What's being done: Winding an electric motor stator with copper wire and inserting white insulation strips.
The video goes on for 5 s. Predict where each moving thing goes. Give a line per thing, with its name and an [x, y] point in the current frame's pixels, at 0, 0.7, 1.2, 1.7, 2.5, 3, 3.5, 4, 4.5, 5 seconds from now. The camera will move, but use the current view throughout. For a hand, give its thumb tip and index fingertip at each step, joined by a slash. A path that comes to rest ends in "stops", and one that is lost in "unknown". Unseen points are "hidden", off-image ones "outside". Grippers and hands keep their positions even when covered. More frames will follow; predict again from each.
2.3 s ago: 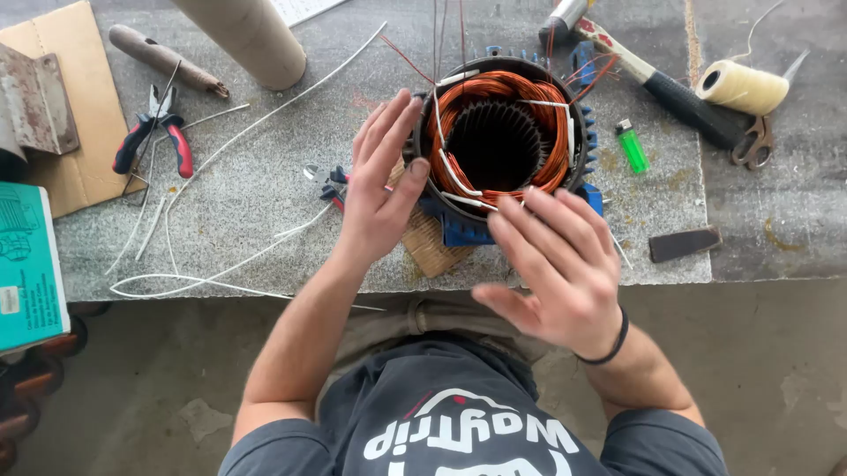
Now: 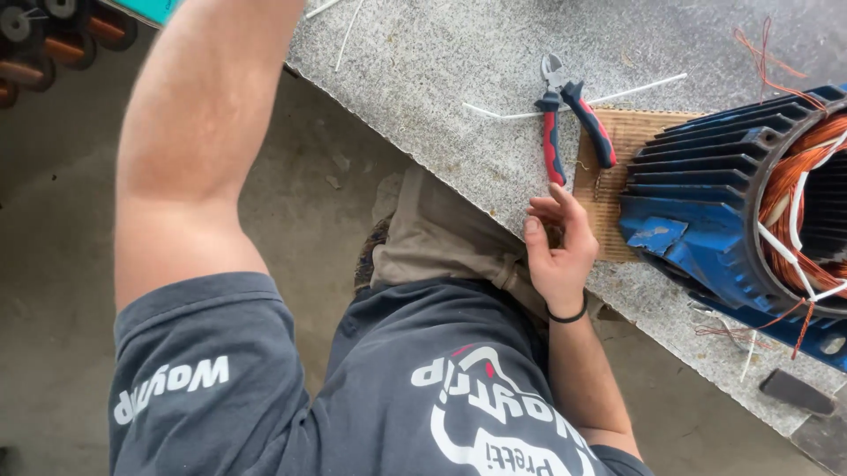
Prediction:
red and blue diagonal cutters: [566, 112] [566, 112] [539, 109] [554, 117] [560, 231] [547, 241] [531, 241] [494, 201] [505, 202] [506, 148]
short white insulation sleeve: [322, 9] [322, 9] [330, 7] [417, 182] [371, 102] [396, 99] [455, 132] [446, 137] [487, 189] [497, 224]
right hand: [531, 218]/[557, 186] [515, 206]/[527, 179] [513, 156]/[569, 104] [542, 163]/[587, 117] [506, 254]/[517, 218] [496, 260]/[507, 223] [487, 259]/[496, 223] [483, 230]/[531, 177] [492, 232]/[533, 186] [481, 223]/[486, 206]

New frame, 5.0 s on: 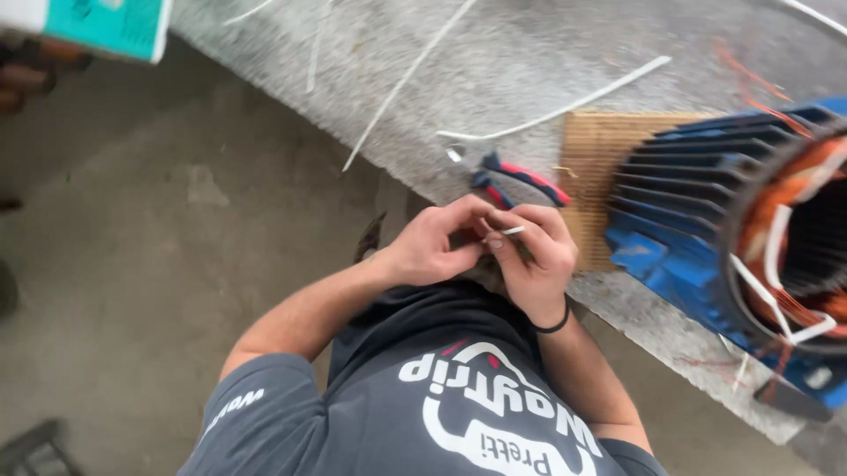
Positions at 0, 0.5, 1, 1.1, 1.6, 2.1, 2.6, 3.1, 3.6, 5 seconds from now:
short white insulation sleeve: [503, 231] [341, 179] [342, 163] [343, 162] [343, 159] [349, 153] [343, 163] [359, 159] [320, 165] [341, 157]
long white insulation sleeve: [423, 56] [423, 56] [427, 21] [428, 20] [437, 23] [454, 30] [467, 37] [466, 46] [458, 45] [510, 31]
left hand: [481, 247]/[494, 218] [337, 183]/[352, 179] [340, 172]/[341, 156] [341, 169]/[342, 154] [338, 163]/[342, 152] [351, 161]/[344, 147] [348, 168]/[340, 160] [358, 164]/[351, 159] [322, 170]/[313, 161] [340, 160]/[334, 153]
right hand: [487, 232]/[492, 215] [389, 157]/[365, 129] [369, 137]/[360, 131] [369, 137]/[361, 131] [372, 138]/[358, 132] [374, 143]/[364, 134] [388, 139]/[382, 132] [386, 145]/[380, 141] [387, 130]/[381, 123] [427, 98]/[420, 88]

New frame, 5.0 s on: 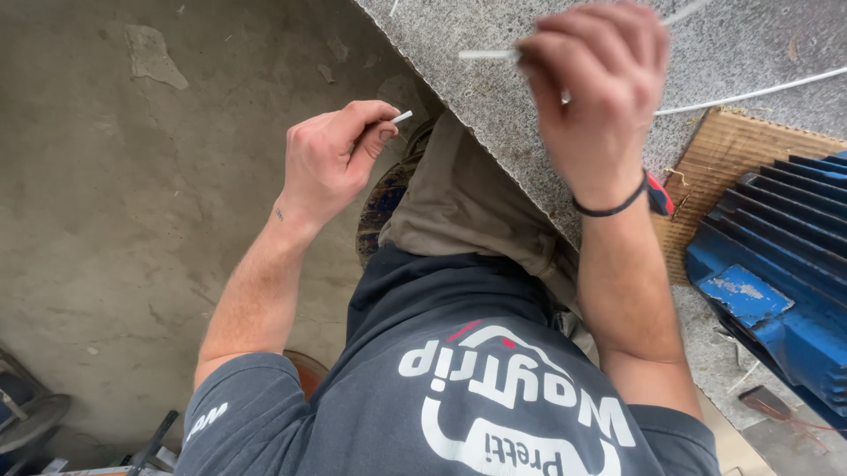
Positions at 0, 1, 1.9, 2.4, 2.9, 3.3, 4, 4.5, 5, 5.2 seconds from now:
short white insulation sleeve: [397, 119] [488, 165] [555, 286] [552, 297] [541, 300] [386, 133] [398, 150] [611, 303] [623, 302] [617, 298]
long white insulation sleeve: [682, 13] [489, 51] stops
medium-length white insulation sleeve: [741, 97] [665, 75] [623, 274] [531, 322] [517, 324] [437, 307] [579, 84] [585, 99] stops
left hand: [396, 123]/[390, 114] [465, 160]/[499, 152] [553, 293]/[579, 277] [561, 327]/[592, 317] [547, 323]/[575, 314] [384, 138]/[406, 138] [390, 117]/[416, 120] [613, 290]/[660, 269] [629, 281]/[673, 269] [625, 281]/[664, 269]
right hand: [527, 70]/[525, 57] [585, 115]/[583, 106] [545, 272]/[542, 267] [518, 298]/[519, 301] [497, 296]/[504, 292] [449, 308]/[442, 283] [534, 228]/[533, 196] [595, 294]/[609, 280] [608, 295]/[623, 284] [607, 294]/[620, 281]

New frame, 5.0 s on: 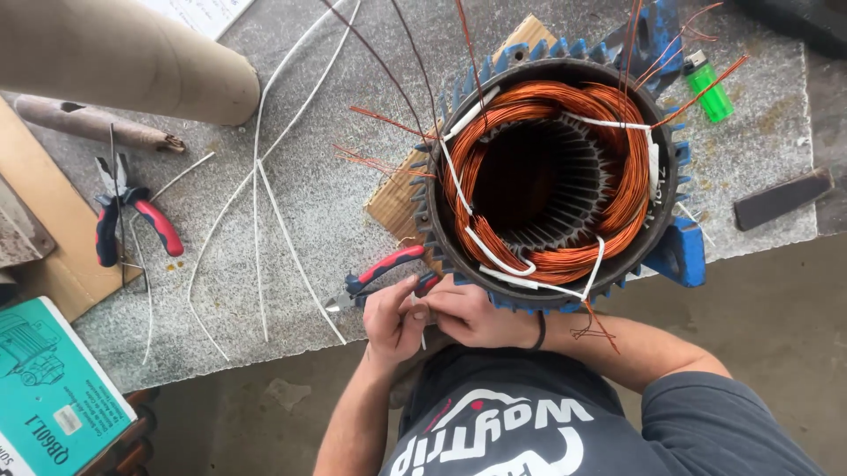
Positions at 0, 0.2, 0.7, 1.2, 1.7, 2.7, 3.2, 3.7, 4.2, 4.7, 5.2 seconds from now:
short white insulation sleeve: [421, 325] [421, 324] [421, 312] [424, 301] stops
left hand: [420, 302]/[413, 277] [423, 302]/[417, 278] [427, 298]/[424, 278] [428, 295]/[428, 275] [428, 293]/[429, 275] stops

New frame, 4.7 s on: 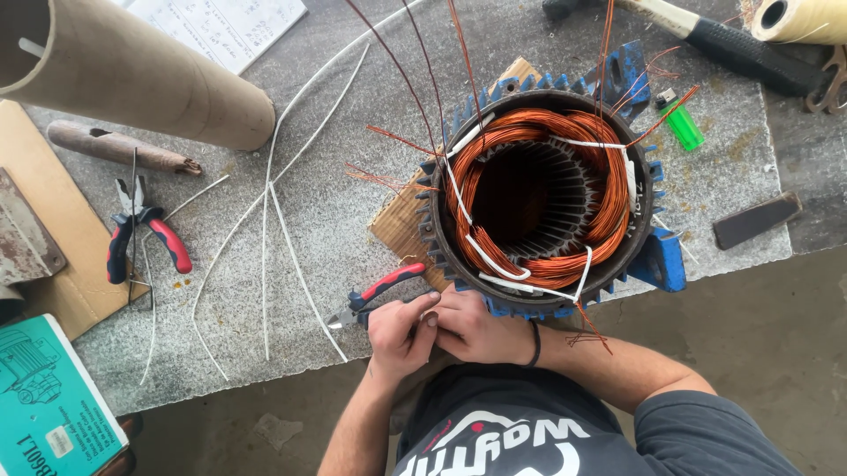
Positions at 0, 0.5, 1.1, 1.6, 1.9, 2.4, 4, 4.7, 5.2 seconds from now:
short white insulation sleeve: [427, 316] [428, 316] [428, 317] [428, 317] [427, 318] [426, 319] [166, 371] [138, 396] [111, 418]
large cardboard tube: [135, 74] [135, 74] [135, 74] [135, 74] [135, 74] [135, 74] [135, 74] [135, 74] [159, 125]
left hand: [431, 312]/[433, 295] [432, 313]/[434, 296] [432, 312]/[434, 296] [432, 312]/[434, 296] [432, 313]/[433, 296] [431, 314]/[433, 297] [206, 321]/[193, 304] unknown
right hand: [432, 335]/[431, 327] [433, 335]/[431, 327] [432, 336]/[431, 327] [433, 334]/[431, 327] [432, 335]/[431, 328] [433, 335]/[431, 327] [421, 330]/[412, 322] stops

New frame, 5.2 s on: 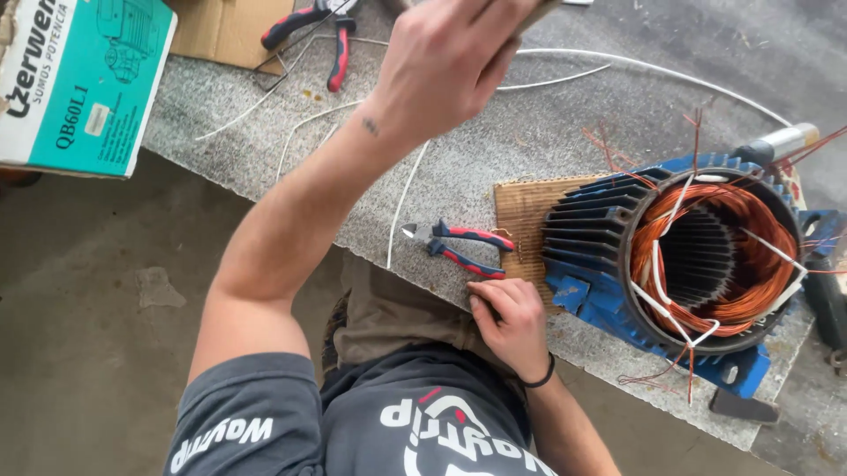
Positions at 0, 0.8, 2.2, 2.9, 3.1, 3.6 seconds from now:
large cardboard tube: outside [501, 60] [485, 72] [487, 76] stops
right hand: [474, 299]/[474, 287] [472, 294]/[472, 281] [471, 294]/[471, 282] [473, 295]/[472, 283] [474, 297]/[473, 284] [487, 208]/[546, 156]

